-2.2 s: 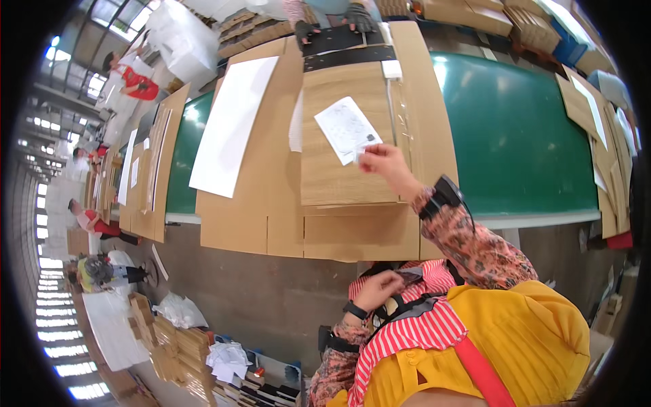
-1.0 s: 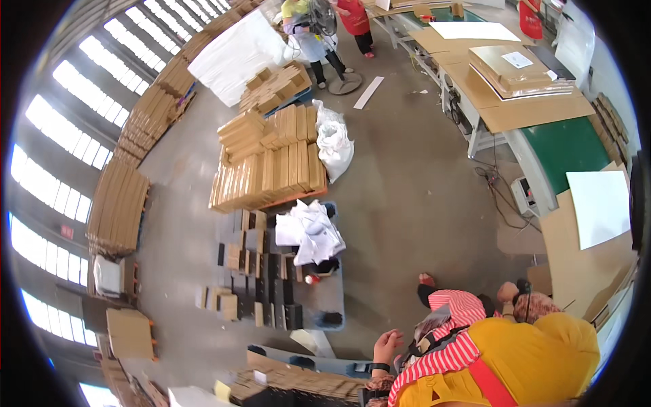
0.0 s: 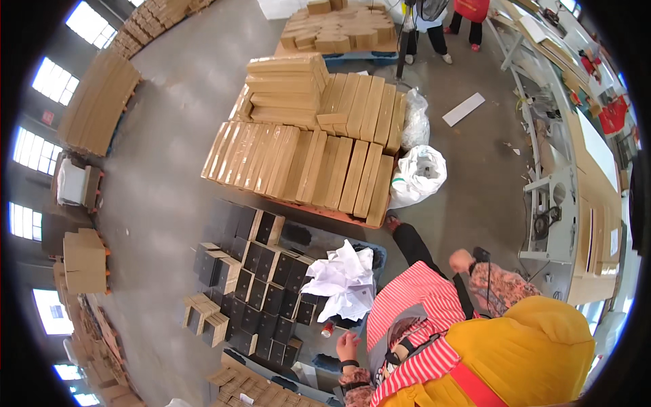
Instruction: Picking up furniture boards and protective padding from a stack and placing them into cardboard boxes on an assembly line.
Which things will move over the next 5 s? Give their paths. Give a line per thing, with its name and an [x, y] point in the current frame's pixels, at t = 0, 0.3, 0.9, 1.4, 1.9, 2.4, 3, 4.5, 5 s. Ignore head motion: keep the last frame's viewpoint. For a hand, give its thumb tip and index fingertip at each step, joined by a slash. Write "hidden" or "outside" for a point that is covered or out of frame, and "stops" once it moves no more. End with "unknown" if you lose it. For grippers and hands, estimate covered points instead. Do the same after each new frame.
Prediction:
long narrow cardboard box: [374, 186] [374, 186] [374, 186] [378, 190] [387, 238] [400, 349] [395, 365] [356, 400] outside
printed instruction sheet: hidden hidden hidden hidden hidden [354, 290] [364, 366] [322, 393] outside
left hand: [351, 335]/[351, 333] [384, 332]/[385, 332] [417, 314]/[420, 314] [423, 301]/[426, 302] [413, 270]/[409, 270] [391, 356]/[394, 345] [389, 376]/[389, 365] outside/[346, 404] outside
right hand: [455, 269]/[455, 265] [389, 190]/[393, 186] [374, 146]/[389, 147] [380, 181]/[369, 172] [393, 231]/[376, 230] [367, 288]/[362, 279] [362, 354]/[365, 351] outside outside

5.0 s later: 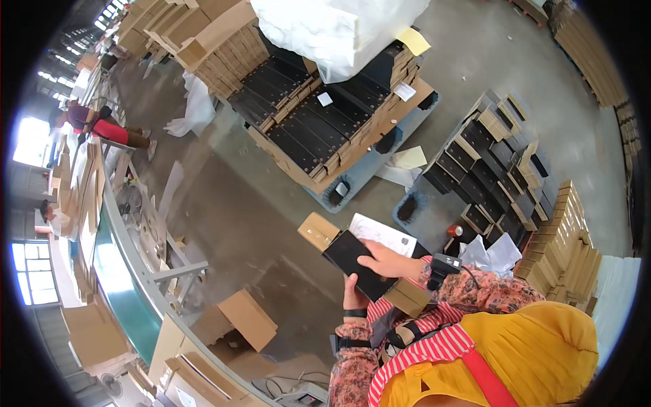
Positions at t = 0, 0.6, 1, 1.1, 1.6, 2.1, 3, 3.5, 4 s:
long narrow cardboard box: [364, 265] [314, 224] [305, 211] [307, 207] [282, 194] [255, 181] [258, 147] [227, 192] [167, 243]
printed instruction sheet: [384, 236] [331, 211] [327, 203] [330, 200] [308, 191] [278, 172] [274, 132] [244, 165] [178, 222]
short black board: [359, 265] [307, 239] [298, 222] [300, 218] [272, 205] [251, 188] hidden hidden hidden
long black boards with holes: hidden hidden hidden hidden hidden [320, 125] [234, 157] [228, 207] [180, 256]
left hand: [351, 276]/[359, 260] [287, 244]/[298, 239] [285, 221]/[299, 223] [286, 218]/[302, 220] [259, 203]/[276, 207] [239, 186]/[254, 189] [214, 157]/[236, 148] [214, 215]/[236, 199] [175, 275]/[185, 252]
right hand: [361, 262]/[357, 243] [372, 126]/[371, 129] [385, 116]/[384, 120] [390, 111]/[393, 115] [363, 107]/[370, 104] [327, 138]/[343, 125] [369, 16]/[372, 17] [400, 46]/[395, 36] [345, 101]/[349, 70]

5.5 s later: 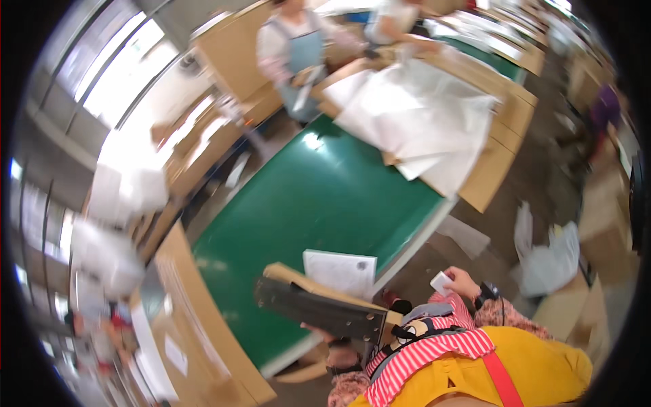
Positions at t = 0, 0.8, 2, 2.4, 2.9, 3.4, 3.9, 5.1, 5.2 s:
long narrow cardboard box: [328, 293] hidden [363, 236] [349, 265] [366, 300] [370, 234] [424, 202] [404, 227] [407, 220]
printed instruction sheet: [341, 274] hidden [372, 218] [355, 243] [370, 276] [390, 203] [444, 188] [414, 218] [417, 211]
short black board: hidden hidden [395, 198] [376, 175] [372, 116] [382, 99] stops
long black boards with holes: [320, 310] hidden [416, 183] [389, 158] [381, 99] [381, 88] stops
small white foam block: [441, 283] [400, 227] hidden [392, 211] [392, 211] [392, 211] [392, 211] hidden hidden
wood-grain panel: hidden hidden [434, 136] [434, 136] [434, 136] [434, 136] [434, 136] [432, 157] [432, 157]
right hand: [446, 287]/[446, 276] [406, 226]/[410, 217] [416, 196]/[408, 207] [389, 169]/[387, 179] [381, 99]/[381, 106] [407, 194]/[399, 193] [459, 204]/[450, 199] [462, 138]/[454, 121] [463, 138]/[456, 122]

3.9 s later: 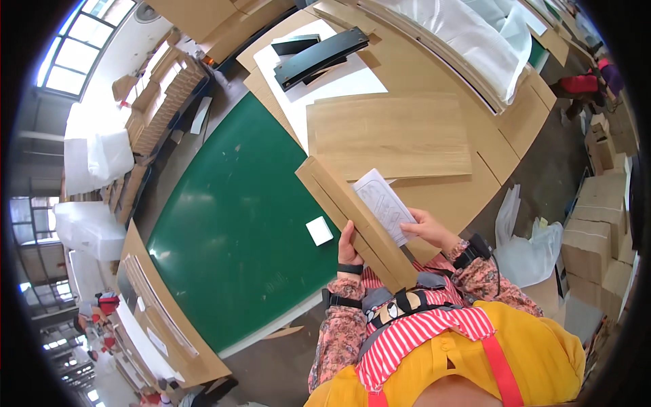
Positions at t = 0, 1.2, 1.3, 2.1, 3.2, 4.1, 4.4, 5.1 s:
long narrow cardboard box: [357, 224] [338, 237] [340, 232] [339, 240] stops
printed instruction sheet: [384, 207] [350, 225] stops
wood-grain panel: [389, 136] [388, 139] [388, 139] [389, 139] [478, 47] [466, 43] stops
left hand: [347, 223]/[357, 215] [333, 243]/[323, 248] [335, 239]/[325, 244] [416, 179]/[407, 186] [474, 92]/[463, 88] [460, 80]/[453, 77] [462, 80]/[454, 77] [459, 84]/[452, 84]
right hand: [401, 225]/[392, 212] [426, 121]/[419, 97] [428, 121]/[421, 98] [419, 105]/[417, 95] [510, 57]/[511, 63] [496, 49]/[499, 52] stops

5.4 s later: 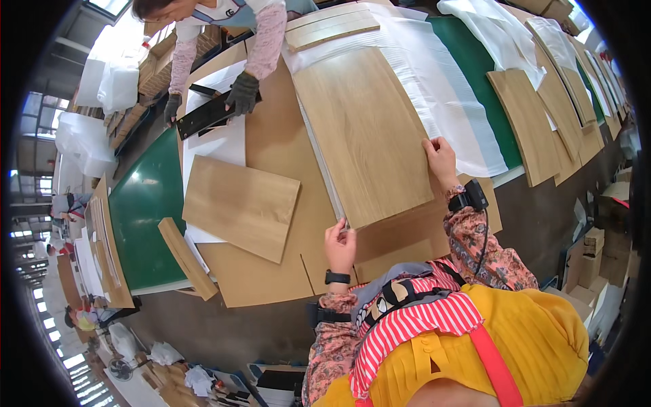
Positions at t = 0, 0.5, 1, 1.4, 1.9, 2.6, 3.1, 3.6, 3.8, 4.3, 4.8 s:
long narrow cardboard box: [187, 259] [187, 259] [187, 259] [187, 259] [187, 259] [187, 259] [187, 259] [187, 259] [187, 259] [178, 260] [173, 263]
wood-grain panel: [364, 135] [363, 136] [362, 137] [360, 136] [361, 134] [359, 137] [362, 140] [360, 139] [328, 148] stops
left hand: [348, 229]/[340, 218] [349, 231]/[341, 221] [347, 232]/[340, 219] [346, 231]/[341, 219] [349, 232]/[343, 217] [353, 229]/[346, 218] [350, 233]/[344, 223] [331, 238]/[319, 228] [243, 278]/[231, 280] [203, 275]/[189, 278] [195, 275]/[193, 275]
right hand: [424, 141]/[429, 147] [422, 145]/[427, 149] [423, 146]/[427, 149] [423, 153]/[427, 147] [423, 150]/[428, 145] [424, 150]/[429, 145] [423, 151]/[427, 150] [424, 153]/[426, 142] [421, 152]/[422, 141] [244, 243]/[244, 238] [199, 258]/[198, 256]

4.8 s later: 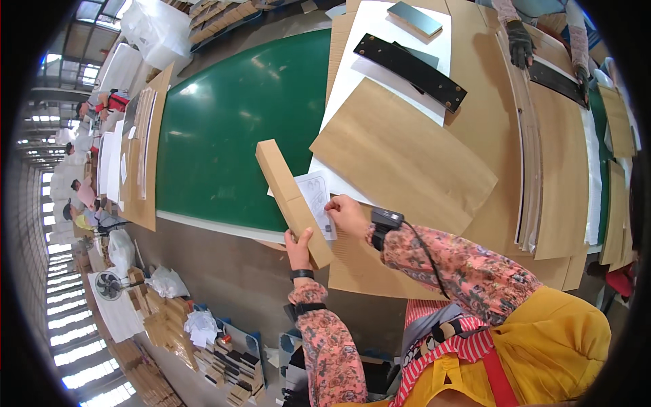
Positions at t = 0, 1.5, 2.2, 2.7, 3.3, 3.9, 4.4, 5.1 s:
long narrow cardboard box: [293, 203] [522, 194] stops
printed instruction sheet: [313, 206] [395, 193] [393, 179] [385, 185] [383, 255] [516, 225] [547, 196] [538, 182]
wood-grain panel: [403, 161] [403, 161] [395, 162] [390, 165] [412, 220] [529, 193] [542, 175] [530, 162]
translucent white foam sheet: [591, 178] [578, 160] [600, 132] [584, 146] [599, 146] [621, 168] stops
left hand: [313, 229]/[300, 225] [494, 227]/[473, 214] [380, 206]/[380, 215] [365, 199]/[368, 200] [364, 278]/[355, 266] [488, 234]/[480, 227] [515, 189]/[507, 184] [504, 176]/[493, 178]
right hand: [334, 210]/[331, 206] [582, 234]/[577, 236] [585, 209]/[588, 199] [604, 203]/[612, 216] [590, 207]/[590, 196] [566, 235]/[556, 223] [578, 213]/[580, 204] [570, 199]/[574, 192]

